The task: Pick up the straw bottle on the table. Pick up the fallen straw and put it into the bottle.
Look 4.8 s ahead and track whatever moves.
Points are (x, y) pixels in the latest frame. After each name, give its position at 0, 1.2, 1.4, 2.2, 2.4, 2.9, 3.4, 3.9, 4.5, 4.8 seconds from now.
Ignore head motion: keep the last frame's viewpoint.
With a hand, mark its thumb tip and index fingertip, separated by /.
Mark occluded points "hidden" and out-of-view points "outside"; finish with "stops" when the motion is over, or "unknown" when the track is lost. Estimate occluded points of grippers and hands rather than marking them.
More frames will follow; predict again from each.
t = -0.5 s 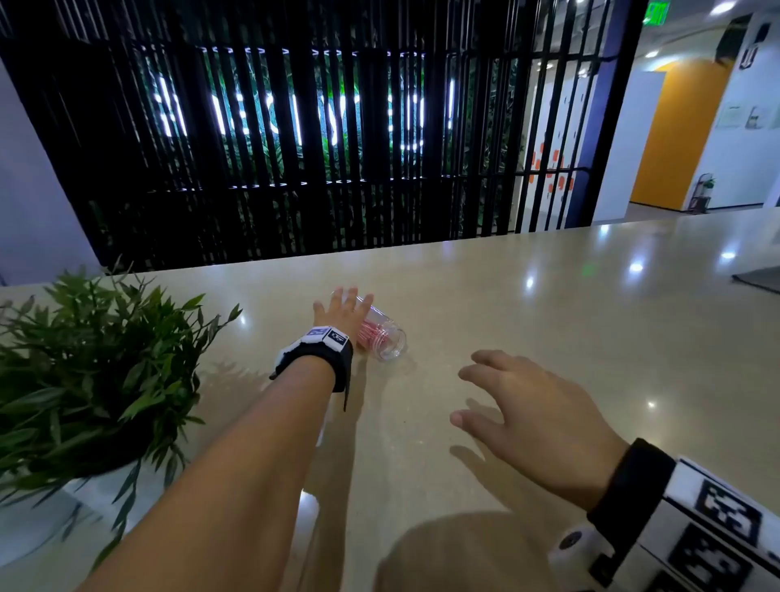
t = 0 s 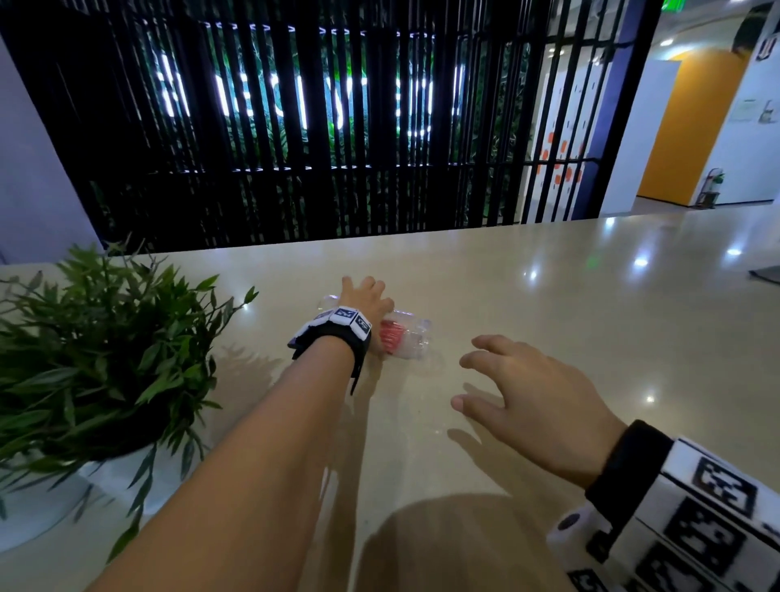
clear bottle of red straws: (379, 330) (399, 381) (375, 463) hidden hidden hidden hidden hidden hidden hidden
left hand: (387, 353)/(383, 308) (452, 305)/(391, 313) (431, 377)/(365, 348) unknown
right hand: (445, 387)/(447, 350) (382, 396)/(423, 343) (344, 534)/(404, 398) unknown

